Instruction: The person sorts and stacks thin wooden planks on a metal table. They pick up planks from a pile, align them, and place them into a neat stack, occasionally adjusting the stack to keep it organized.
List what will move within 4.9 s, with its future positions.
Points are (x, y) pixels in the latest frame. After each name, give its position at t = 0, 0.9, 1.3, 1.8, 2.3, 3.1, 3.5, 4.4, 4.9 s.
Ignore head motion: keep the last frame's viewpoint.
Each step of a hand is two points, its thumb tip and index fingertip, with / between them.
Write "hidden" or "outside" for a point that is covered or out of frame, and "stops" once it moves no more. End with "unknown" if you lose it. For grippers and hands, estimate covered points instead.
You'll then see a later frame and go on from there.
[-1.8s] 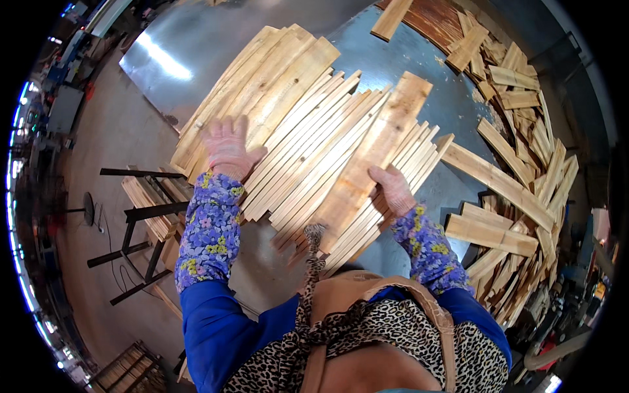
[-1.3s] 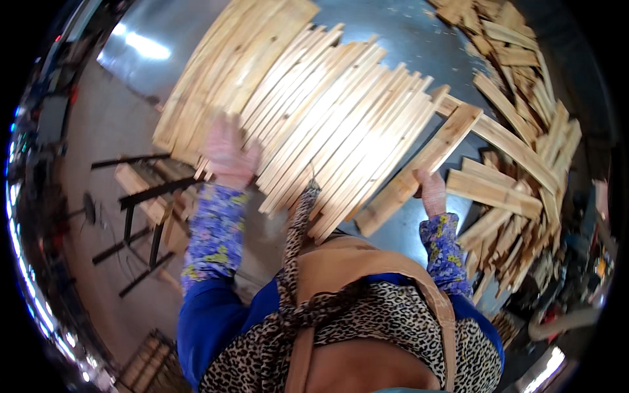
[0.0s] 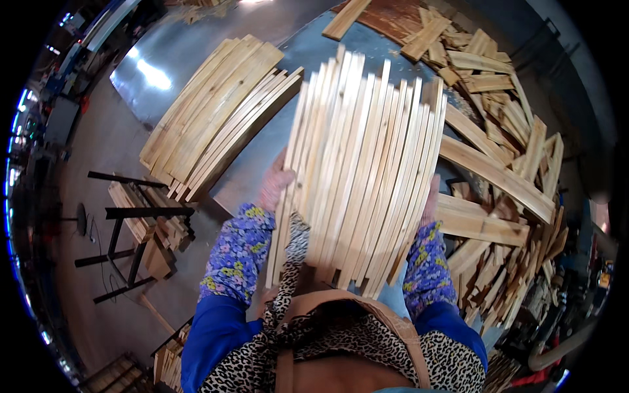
bundle of planks on edge: (362, 177) (349, 190) (335, 194) (340, 183) (328, 171) (289, 130) (246, 94) (195, 47) (195, 47)
stack of overlapping planks: (216, 113) (216, 113) (216, 113) (216, 113) (216, 113) (226, 99) (207, 79) (211, 87) (213, 87)
small bunch of planks: hidden hidden hidden (335, 208) (271, 125) (263, 101) (263, 101) hidden hidden
left hand: (296, 174)/(299, 151) (286, 163)/(293, 140) (278, 257)/(272, 251) (287, 281)/(288, 274) (237, 198)/(210, 184) (191, 84)/(195, 94) (173, 71)/(176, 77) (182, 90)/(189, 95) (180, 89)/(189, 90)
right hand: (438, 175)/(410, 163) (423, 200)/(414, 193) (385, 213)/(381, 207) (384, 212)/(382, 210) (364, 184)/(362, 178) (359, 152)/(363, 159) (304, 119)/(316, 129) (226, 86)/(247, 82) (232, 83)/(252, 83)

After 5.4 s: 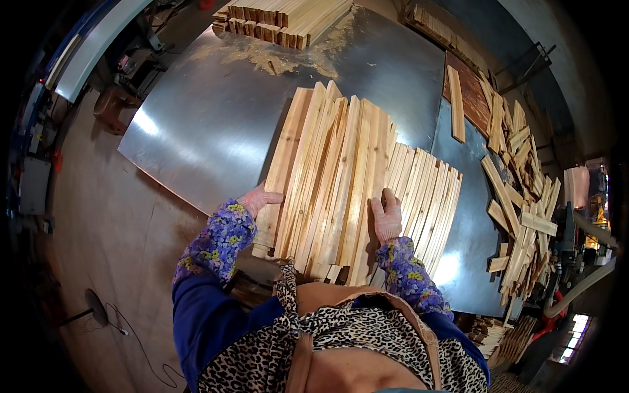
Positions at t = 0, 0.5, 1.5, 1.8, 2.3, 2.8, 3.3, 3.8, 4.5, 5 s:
stack of overlapping planks: (326, 182) (335, 184) (317, 182) (337, 178) (412, 232) (401, 229) (400, 224) (400, 225) (399, 225) (408, 225)
small bunch of planks: hidden hidden hidden hidden (327, 197) (327, 197) (326, 177) (332, 198) (355, 204) hidden
left hand: (284, 198)/(282, 181) (300, 208)/(280, 172) (292, 192)/(290, 177) (300, 192)/(292, 166) (393, 240)/(357, 203) (350, 213)/(334, 194) (313, 212)/(287, 203) (314, 218)/(300, 209) (345, 223)/(321, 197) (414, 262)/(418, 246)
right hand: (374, 200)/(387, 190) (360, 195)/(378, 189) (332, 191)/(360, 182) (353, 198)/(372, 176) (425, 239)/(428, 220) (419, 239)/(423, 227) (424, 240)/(420, 229) (423, 240)/(416, 229) (413, 241)/(413, 222) (495, 224)/(504, 209)

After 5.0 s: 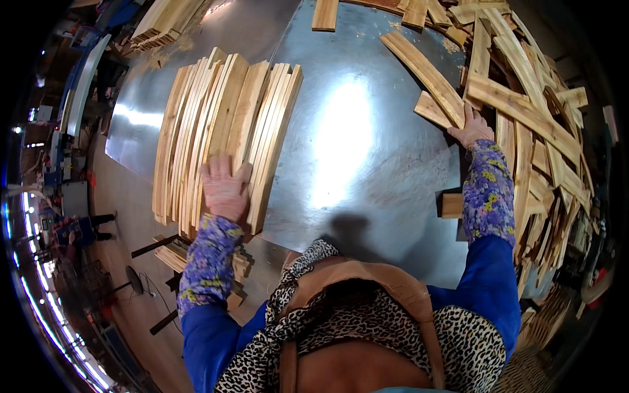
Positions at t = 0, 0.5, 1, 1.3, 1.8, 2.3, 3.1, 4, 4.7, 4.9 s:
wooden plank: (428, 79) (383, 121) (278, 150) hidden hidden hidden hidden hidden hidden hidden
wooden plank: (526, 116) (526, 116) (526, 116) (445, 76) (401, 113) (314, 150) hidden hidden hidden hidden
wooden plank: hidden hidden hidden hidden hidden hidden hidden (434, 65) (313, 161) (269, 134)
left hand: (241, 184)/(239, 164) (214, 182)/(207, 156) (252, 185)/(240, 159) (274, 207)/(262, 177) (252, 196)/(234, 175) (280, 213)/(275, 193) (295, 35)/(276, 15) (234, 183)/(234, 164) (257, 206)/(255, 193) (280, 211)/(273, 186)
right hand: (451, 130)/(466, 105) (399, 150)/(388, 143) (301, 198)/(304, 171) (463, 105)/(465, 86) (400, 108)/(408, 108) (312, 169)/(332, 144) (324, 176)/(331, 157) (440, 88)/(437, 77) (320, 109)/(323, 112) (268, 165)/(276, 157)

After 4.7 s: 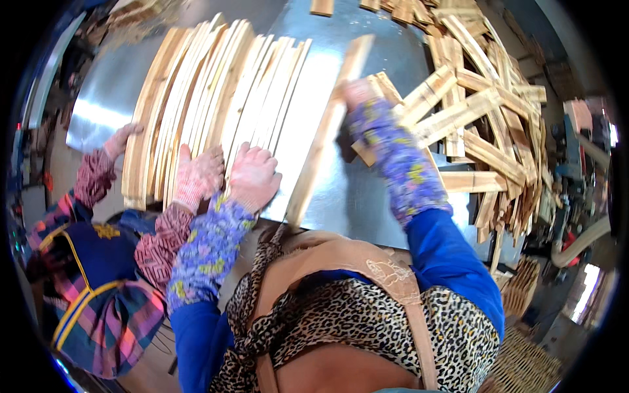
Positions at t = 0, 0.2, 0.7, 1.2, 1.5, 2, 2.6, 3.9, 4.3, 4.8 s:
wooden plank: (329, 133) (291, 105) (304, 124) (304, 124) (304, 124) (304, 124) (304, 124) hidden hidden hidden
wooden plank: (423, 98) (423, 98) (436, 103) (399, 81) (388, 91) (367, 124) (287, 57) hidden hidden hidden
wooden plank: (454, 118) (454, 118) (453, 111) (404, 102) (404, 102) hidden hidden hidden hidden hidden
wooden plank: hidden hidden (439, 61) (437, 84) (417, 93) (376, 141) hidden hidden hidden hidden
wooden plank: hidden (395, 150) (395, 150) (395, 150) (395, 150) (386, 149) (376, 148) (341, 151) (325, 129) hidden
wooden plank: hidden hidden hidden (492, 81) (492, 81) (492, 81) (492, 81) (492, 81) (408, 135) (380, 97)
left hand: (278, 177)/(275, 165) (307, 179)/(303, 152) (370, 152)/(366, 119) (358, 155)/(346, 131) (369, 159)/(354, 135) (351, 147)/(363, 120) (253, 121)/(217, 91) (340, 183)/(338, 176) (290, 180)/(282, 155) (326, 175)/(294, 150)
right hand: (332, 88)/(331, 92) (280, 139)/(284, 132) (426, 124)/(425, 128) (444, 126)/(457, 123) (421, 129)/(421, 128) (409, 183)/(400, 169) (382, 122)/(401, 104) (348, 169)/(357, 163) (402, 158)/(417, 144) (398, 124)/(403, 124)

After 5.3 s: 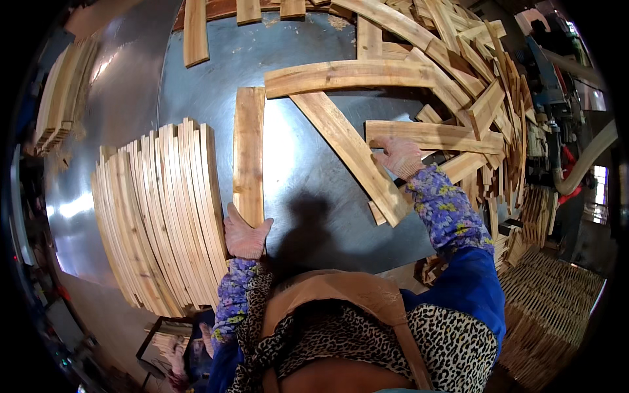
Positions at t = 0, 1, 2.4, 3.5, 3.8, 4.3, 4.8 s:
wooden plank: (249, 162) (262, 208) (233, 242) (274, 242) (218, 264) hidden hidden
wooden plank: (352, 155) (278, 176) hidden hidden hidden hidden hidden
wooden plank: (349, 76) (340, 122) hidden hidden hidden hidden hidden
wooden plank: (432, 137) (437, 143) (351, 172) (330, 189) (270, 192) hidden hidden
wooden plank: hidden hidden hidden hidden hidden (382, 40) (390, 26)
left hand: (270, 223)/(229, 204) (282, 212)/(268, 203) (271, 226)/(257, 214) (310, 250)/(290, 222) (265, 254)/(234, 223) (148, 270)/(138, 261) (276, 163)/(262, 149)
right hand: (376, 152)/(375, 132) (364, 171)/(369, 147) (390, 192)/(383, 192) (338, 186)/(330, 188) (315, 184)/(312, 181) (268, 194)/(274, 163) (359, 77)/(388, 64)

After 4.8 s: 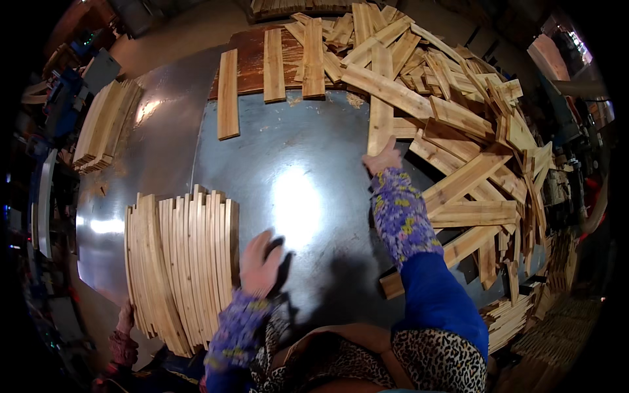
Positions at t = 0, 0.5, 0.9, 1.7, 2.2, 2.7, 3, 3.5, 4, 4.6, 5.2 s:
wooden plank: (381, 103) (349, 164) (309, 210) outside outside outside outside outside outside outside (152, 366)
wide wooden plank: (388, 90) (380, 128) (365, 201) (272, 304) (535, 292) (526, 289) (526, 289) hidden hidden hidden hidden
wooden plank: hidden hidden hidden hidden hidden hidden (256, 163) (256, 163) (259, 174) (262, 271) (196, 308)
wooden plank: hidden hidden hidden hidden hidden hidden (340, 235) (340, 235) (312, 195) (277, 253) (249, 282)
left hand: (274, 248)/(264, 233) (337, 208)/(333, 207) (306, 224)/(313, 222) (255, 333)/(280, 319) (312, 288)/(329, 274) (387, 336)/(381, 326) (386, 321)/(380, 312) (300, 219)/(281, 205) (307, 211)/(283, 189) (322, 320)/(308, 294) (218, 315)/(234, 304)
right hand: (362, 159)/(393, 141) (398, 121)/(391, 121) (364, 177)/(362, 176) (312, 268)/(312, 235) (495, 315)/(499, 308) (488, 311)/(488, 315) (499, 307)/(502, 307) (394, 300)/(399, 281) (350, 243)/(363, 214) (310, 298)/(319, 279) (274, 303)/(283, 281)

